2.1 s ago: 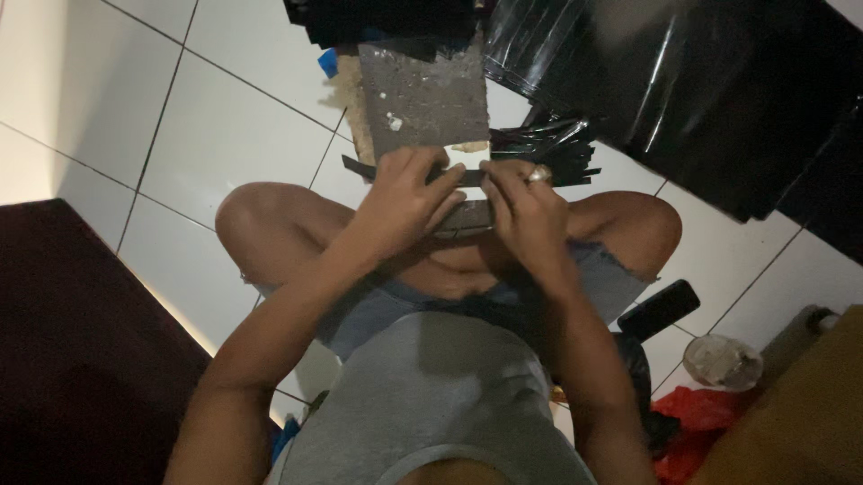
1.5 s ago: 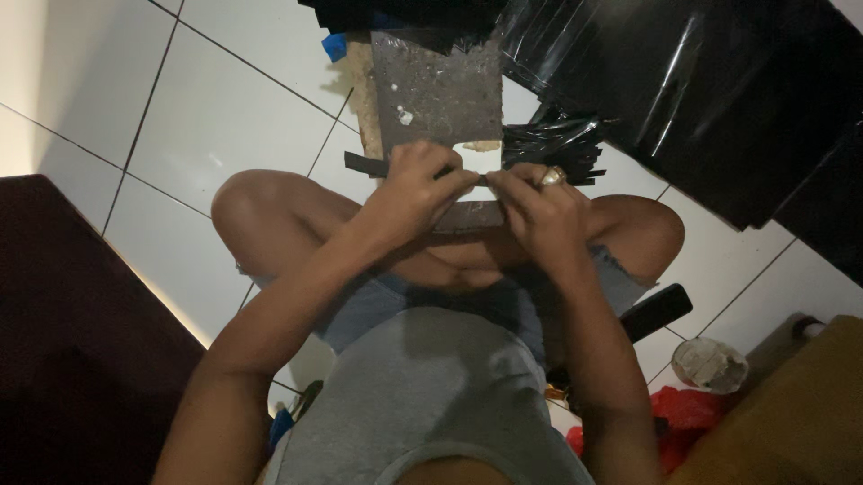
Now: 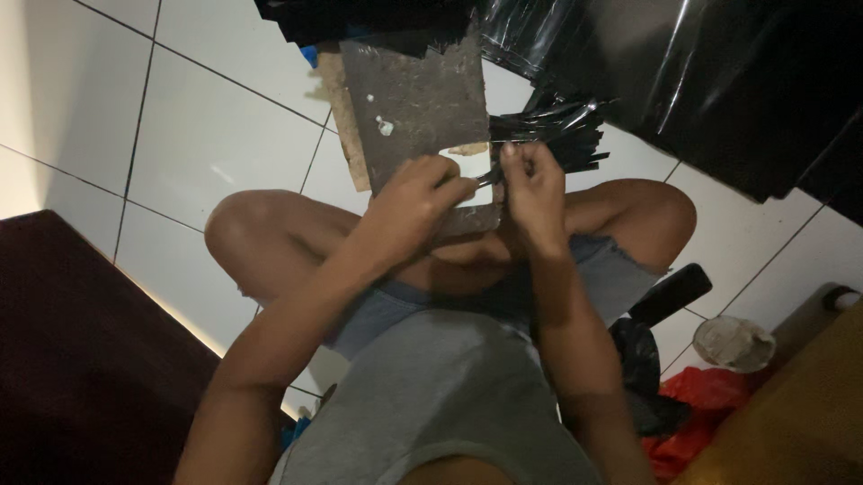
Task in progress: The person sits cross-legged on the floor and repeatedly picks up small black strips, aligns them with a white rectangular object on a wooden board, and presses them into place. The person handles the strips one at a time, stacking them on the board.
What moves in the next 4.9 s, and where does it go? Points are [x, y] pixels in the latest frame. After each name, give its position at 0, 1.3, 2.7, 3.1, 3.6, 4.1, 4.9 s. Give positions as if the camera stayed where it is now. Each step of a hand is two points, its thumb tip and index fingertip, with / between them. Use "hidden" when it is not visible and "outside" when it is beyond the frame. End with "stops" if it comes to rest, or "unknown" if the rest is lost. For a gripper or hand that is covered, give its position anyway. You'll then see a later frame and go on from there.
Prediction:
thin black plastic strip: [484, 179] [490, 180] [524, 154] [541, 139] [545, 134] hidden hidden
left hand: [457, 205]/[471, 186] [465, 203]/[476, 189] [474, 206]/[500, 183] [463, 144]/[467, 111] [398, 67]/[408, 26] [384, 55]/[394, 25] [415, 61]/[412, 30]
right hand: [508, 149]/[505, 162] [514, 128]/[513, 143] [552, 120]/[550, 133] [591, 128]/[585, 133] [590, 134]/[589, 134] [593, 142]/[597, 137] [573, 139]/[576, 135]

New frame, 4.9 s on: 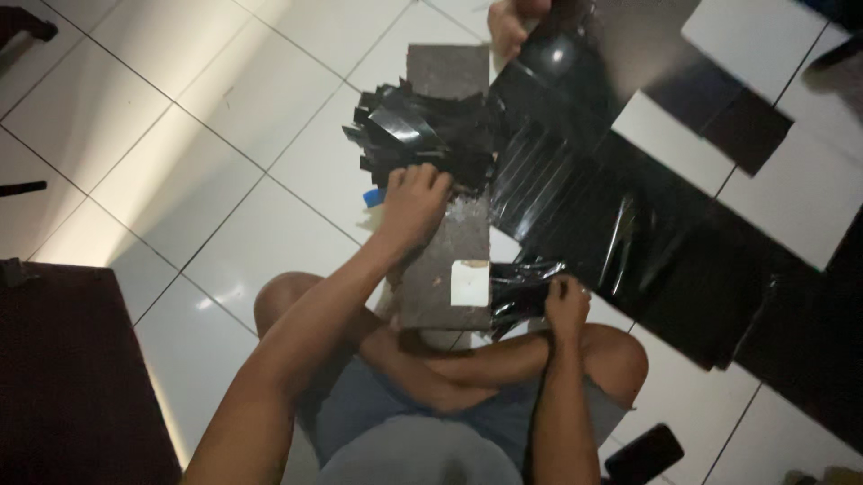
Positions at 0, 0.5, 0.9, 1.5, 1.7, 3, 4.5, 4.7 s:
thin black plastic strip: hidden hidden hidden [428, 241] [409, 279] [428, 283] [485, 292] [488, 292]
left hand: [446, 194]/[448, 175] [452, 198]/[462, 175] [455, 198]/[477, 177] [458, 260]/[468, 242] [473, 302]/[484, 282] [459, 293]/[470, 285] [462, 299]/[479, 292] [468, 299]/[479, 292]
right hand: [555, 280]/[557, 278] [548, 272]/[550, 271] [541, 280]/[544, 279] [538, 289]/[542, 290] [534, 274]/[537, 276] [494, 296]/[485, 283] [513, 264]/[511, 275] [515, 264]/[514, 275]

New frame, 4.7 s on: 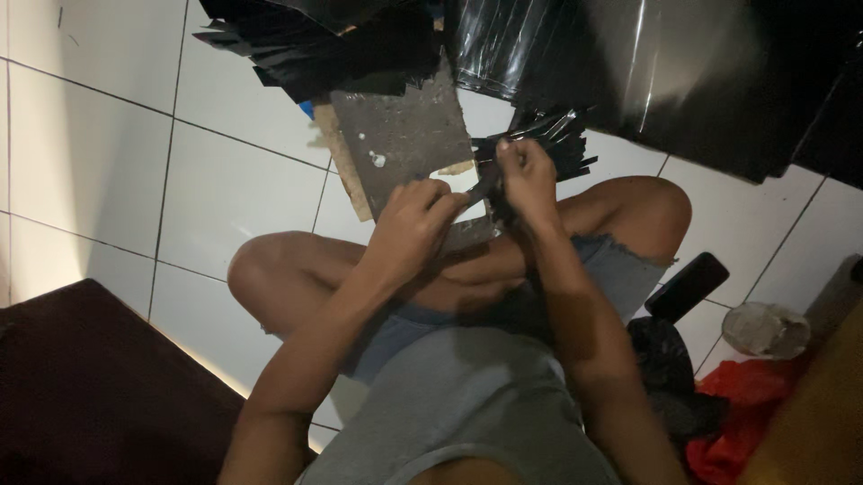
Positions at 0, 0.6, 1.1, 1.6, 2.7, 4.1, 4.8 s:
thin black plastic strip: [479, 191] [490, 182] [532, 177] [448, 183] [395, 202] [417, 208] [461, 191]
left hand: [453, 213]/[464, 200] [458, 218]/[470, 199] [463, 223]/[465, 212] [445, 192]/[451, 169] [433, 207]/[441, 183] [451, 202]/[455, 188] [440, 211]/[448, 198]
right hand: [503, 145]/[506, 157] [510, 136]/[511, 149] [588, 143]/[579, 147] [442, 303]/[443, 286] [473, 206]/[463, 186] [475, 167]/[479, 173] [481, 158]/[484, 167]

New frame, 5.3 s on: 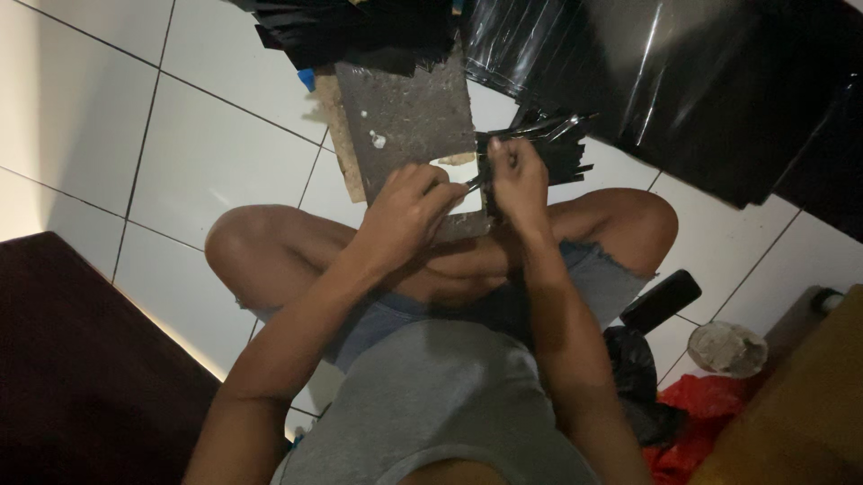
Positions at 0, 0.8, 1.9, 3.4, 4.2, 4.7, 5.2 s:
thin black plastic strip: [473, 183] [477, 185] [517, 155] hidden hidden hidden hidden
thin black plastic strip: hidden hidden hidden [415, 184] [404, 194] [423, 194] [471, 183]
left hand: [455, 202]/[461, 190] [458, 204]/[466, 191] [455, 208]/[483, 185] [440, 195]/[445, 174] [447, 199]/[454, 187] stops
right hand: [495, 144]/[497, 157] [497, 130]/[503, 145] [551, 114]/[550, 124] [471, 182]/[468, 164] [491, 194]/[473, 177] [492, 162]/[493, 167] [497, 154]/[495, 166]

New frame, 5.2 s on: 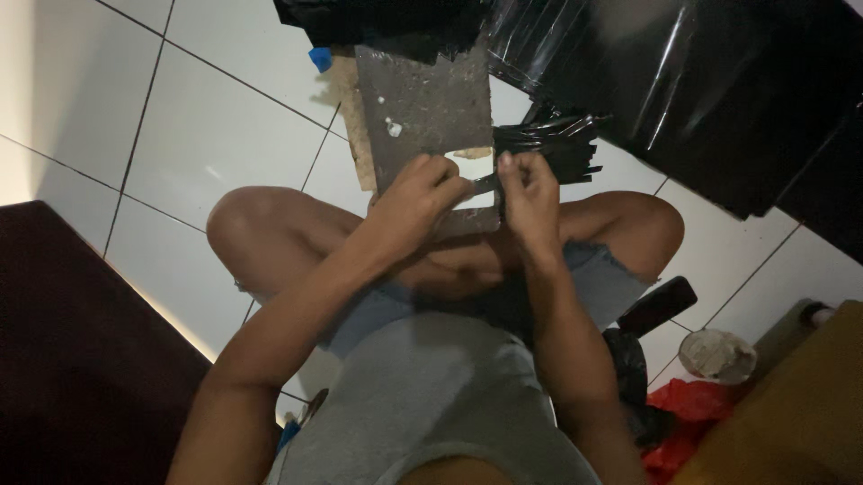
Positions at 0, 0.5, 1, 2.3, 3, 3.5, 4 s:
thin black plastic strip: [477, 186] [486, 182] [493, 179] [471, 190] [401, 180] [400, 185] [426, 202]
left hand: [458, 202]/[467, 188] [465, 199]/[472, 186] [464, 202]/[475, 185] [486, 169]/[499, 156] [447, 198]/[460, 180] [448, 204]/[461, 189] [475, 201]/[478, 185]
right hand: [505, 157]/[502, 169] [512, 146]/[510, 155] [518, 135]/[517, 145] [433, 282]/[443, 264] [481, 193]/[477, 175] [498, 199]/[480, 180] [495, 163]/[495, 170]

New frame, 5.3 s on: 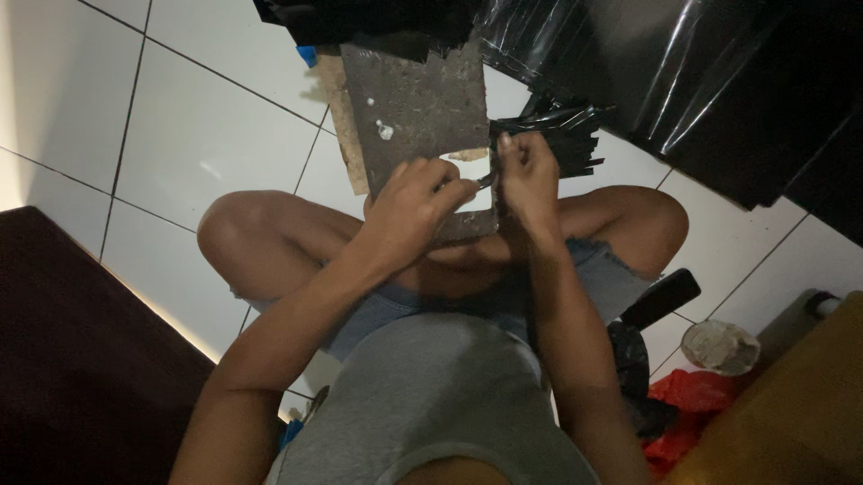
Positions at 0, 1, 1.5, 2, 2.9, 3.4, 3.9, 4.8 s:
thin black plastic strip: [481, 182] [487, 176] [485, 183] [487, 182] [489, 180] [490, 177] [500, 169] [565, 179]
left hand: [458, 202]/[473, 186] [472, 200]/[473, 184] [471, 203]/[478, 188] [468, 202]/[478, 190] [473, 203]/[478, 189] [474, 198]/[482, 185] [485, 194]/[487, 182] [491, 206]/[493, 177]
right hand: [506, 138]/[506, 150] [515, 156]/[511, 166] [509, 155]/[506, 166] [511, 149]/[512, 164] [510, 143]/[514, 160] [510, 142]/[511, 156] [515, 136]/[517, 155] [598, 162]/[595, 160]

